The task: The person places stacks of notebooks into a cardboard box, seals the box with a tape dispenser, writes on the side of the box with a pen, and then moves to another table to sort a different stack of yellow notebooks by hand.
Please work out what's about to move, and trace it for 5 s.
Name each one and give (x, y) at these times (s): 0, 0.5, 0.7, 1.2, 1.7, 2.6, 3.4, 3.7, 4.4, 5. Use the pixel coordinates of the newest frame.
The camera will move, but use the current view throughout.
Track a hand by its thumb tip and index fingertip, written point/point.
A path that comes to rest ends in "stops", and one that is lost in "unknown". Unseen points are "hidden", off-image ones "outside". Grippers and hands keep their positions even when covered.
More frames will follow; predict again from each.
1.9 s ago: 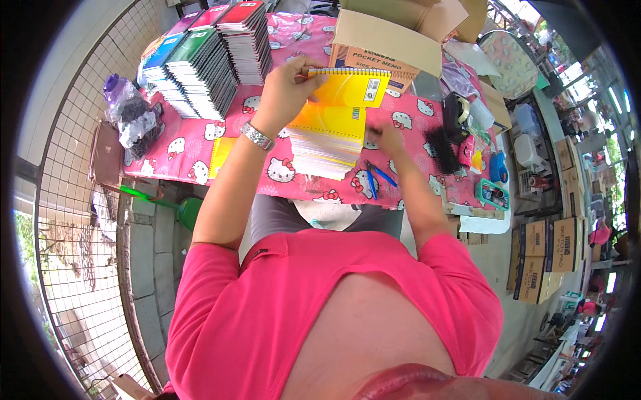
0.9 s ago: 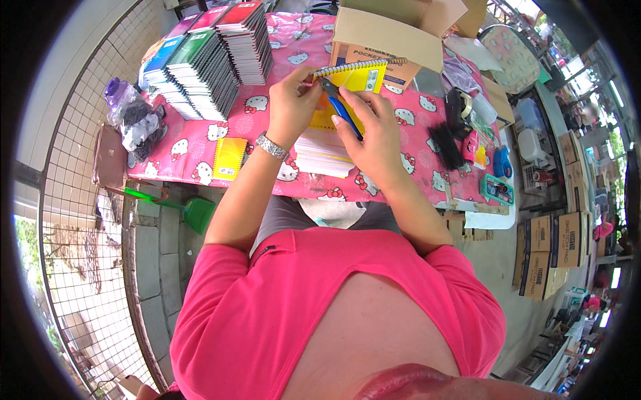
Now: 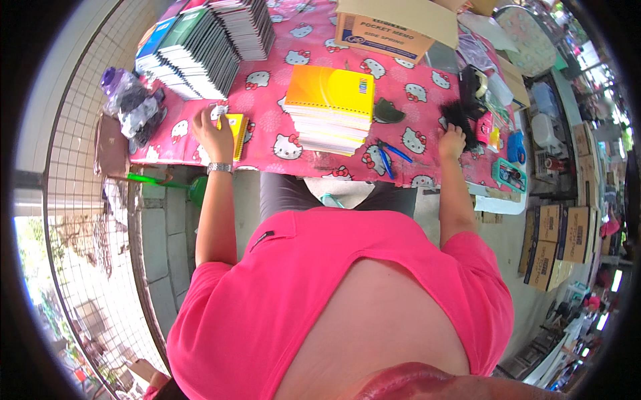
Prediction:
dark green rubber pad: (388, 112) (388, 112) (388, 112) (388, 112) (388, 112) hidden (390, 56) (372, 59) (348, 54) (391, 118)
yellow pocket notebook: (330, 90) (336, 92) (335, 76) (334, 71) (333, 71) (337, 72) (337, 81) (333, 80) (339, 80) (356, 71)
black spiral coil: hidden hidden (421, 90) (407, 86) (413, 88) (410, 107) (398, 97) (388, 84) (345, 64) (366, 52)
left hand: (225, 119)/(217, 109) (338, 109)/(352, 103) (350, 76)/(359, 64) (366, 78)/(362, 68) (366, 80)/(361, 69) (367, 88)/(366, 72) (360, 89)/(343, 62) (353, 84)/(338, 59) (323, 68)/(316, 54) (327, 61)/(322, 55)
right hand: (443, 126)/(450, 122) (447, 108)/(447, 96) (407, 86)/(405, 72) (399, 88)/(400, 77) (397, 90)/(396, 76) (374, 91)/(380, 86) (402, 71)/(368, 38) (386, 66)/(358, 37) (361, 57)/(350, 44) (388, 155)/(402, 137)

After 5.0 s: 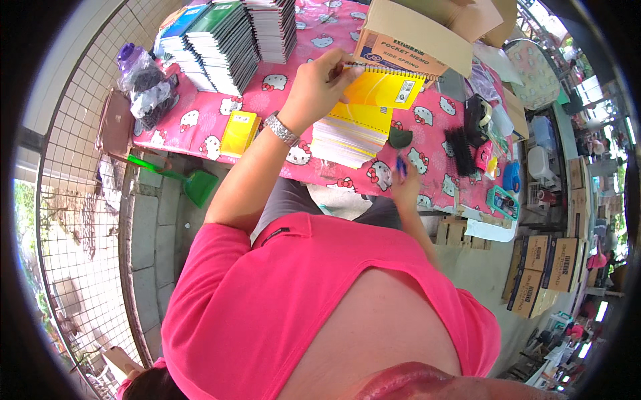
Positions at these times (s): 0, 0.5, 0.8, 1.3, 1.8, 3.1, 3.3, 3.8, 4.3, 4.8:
blue-handled pliers: (401, 166) (367, 109) (366, 114) (395, 173) stops
dark green rubber pad: (400, 137) (400, 137) (400, 137) (400, 137) (400, 137) (400, 137) (389, 133) (428, 93) (397, 88) (393, 69)
yellow pocket notebook: (381, 88) (384, 88) (374, 66) (239, 141) (247, 130) stops
yellow pocket notebook: (359, 115) (359, 115) (359, 115) (359, 115) (369, 108) (371, 96) (373, 89) (371, 96) stops
black spiral coil: (389, 72) (382, 75) (376, 61) hidden hidden hidden hidden hidden hidden hidden
black spiral coil: hidden hidden hidden hidden (455, 139) (412, 123) (425, 123) (420, 122) (402, 109) (385, 92)
left hand: (352, 75)/(348, 68) (346, 81)/(345, 74) (332, 71)/(332, 61) (247, 115)/(249, 106) (355, 134)/(365, 124) (385, 114)/(386, 99) (389, 112)/(388, 98) (379, 110)/(366, 87) (379, 111)/(366, 81) (357, 87)/(349, 68)
right hand: (391, 172)/(405, 156) (359, 126)/(372, 90) (381, 126)/(373, 101) (410, 156)/(418, 147) (456, 146)/(457, 138) (418, 94)/(409, 86) (389, 133)/(407, 120) (421, 101)/(397, 78) (417, 104)/(387, 78) (402, 79)/(378, 60)

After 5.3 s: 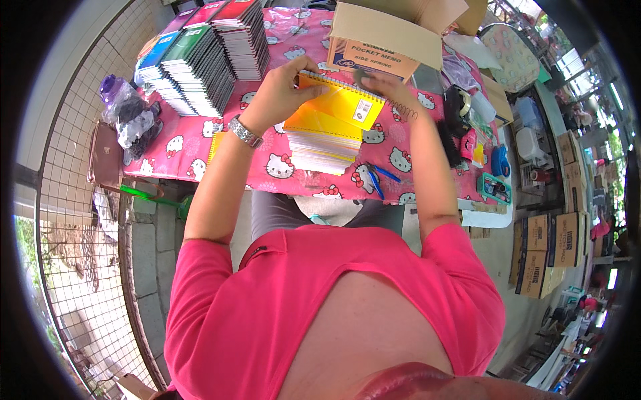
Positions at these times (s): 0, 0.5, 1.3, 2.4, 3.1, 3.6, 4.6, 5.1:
blue-handled pliers: (377, 175) (386, 171) (329, 128) (379, 174) stops
dark green rubber pad: (363, 78) (380, 139) (380, 139) (380, 139) (380, 139) (380, 139) (379, 83) (372, 85)
yellow pocket notebook: (340, 99) (350, 90) (336, 78) (221, 149) stops
yellow pocket notebook: (322, 122) (322, 122) (322, 122) (346, 115) (335, 97) (338, 94) (333, 104) (339, 110)
black spiral coil: (356, 90) (361, 73) (341, 66) hidden hidden hidden hidden hidden
black spiral coil: hidden hidden hidden (439, 131) (390, 110) (400, 128) (385, 122) (374, 108)
left hand: (323, 86)/(316, 75) (326, 85)/(316, 72) (296, 89)/(298, 76) (339, 139)/(350, 130) (354, 102)/(355, 93) (362, 110)/(361, 97) (352, 117)/(336, 91) (339, 103)/(327, 80)
right hand: (365, 92)/(362, 85) (378, 176)/(391, 161) (331, 128)/(326, 111) (429, 135)/(430, 127) (385, 112)/(382, 102) (386, 111)/(389, 102) (389, 108)/(360, 79) (399, 91)/(361, 65)

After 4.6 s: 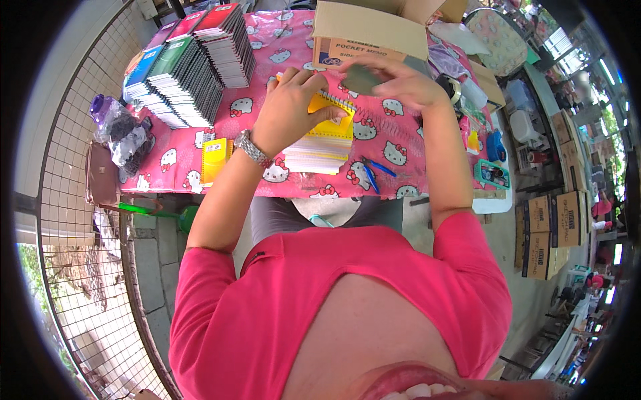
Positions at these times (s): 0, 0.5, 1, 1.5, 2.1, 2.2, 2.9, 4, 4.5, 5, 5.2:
blue-handled pliers: (373, 171) (373, 171) (373, 171) (371, 176) (315, 117) (317, 117) (368, 175) stops
dark green rubber pad: (361, 80) (355, 82) (333, 82) (370, 132) stops
yellow pocket notebook: (317, 105) (324, 110) (320, 103) (326, 94) (329, 95) (330, 95) (213, 169) (217, 157) stops
yellow pocket notebook: hidden hidden (307, 125) (307, 125) (307, 125) (307, 125) (307, 125) (319, 106) stops
black spiral coil: (373, 118) (360, 105) (328, 89) (338, 76) (336, 77) (337, 77) hidden hidden hidden hidden hidden
black spiral coil: hidden hidden hidden hidden hidden hidden hidden (377, 106) (379, 114) (380, 117) (378, 124)
left hand: (339, 116)/(321, 91) (325, 103)/(311, 81) (310, 92)/(302, 82) (309, 84)/(301, 76) (301, 93)/(299, 87) (301, 93)/(300, 87) (217, 139)/(213, 136) (331, 107)/(334, 96) (332, 108)/(336, 98) (343, 114)/(347, 98) (343, 113)/(342, 100)
right hand: (375, 104)/(343, 77) (383, 85)/(343, 63) (351, 85)/(336, 75) (367, 177)/(377, 160) (320, 132)/(322, 97) (320, 132)/(322, 98) (369, 174)/(372, 156) (374, 108)/(367, 94) (373, 115)/(367, 102) (372, 118)/(367, 88) (374, 94)/(362, 83)

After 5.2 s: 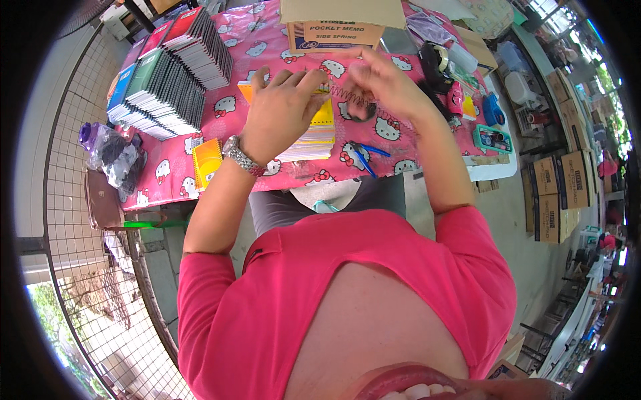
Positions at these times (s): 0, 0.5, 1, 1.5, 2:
dark green rubber pad: (361, 110) (362, 56) (344, 70) (332, 64) (313, 52)
yellow pocket notebook: (285, 97) (296, 95) (303, 96) (309, 97) (303, 92)
black spiral coil: (361, 101) (390, 114) (370, 102) (348, 88) (321, 77)
left hand: (322, 95)/(319, 82) (323, 101)/(306, 83) (325, 100)/(306, 77) (315, 91)/(300, 69) (292, 82)/(283, 69)
right hand: (352, 70)/(339, 60) (370, 62)/(341, 44) (367, 80)/(331, 66) (342, 76)/(321, 59) (345, 50)/(296, 46)

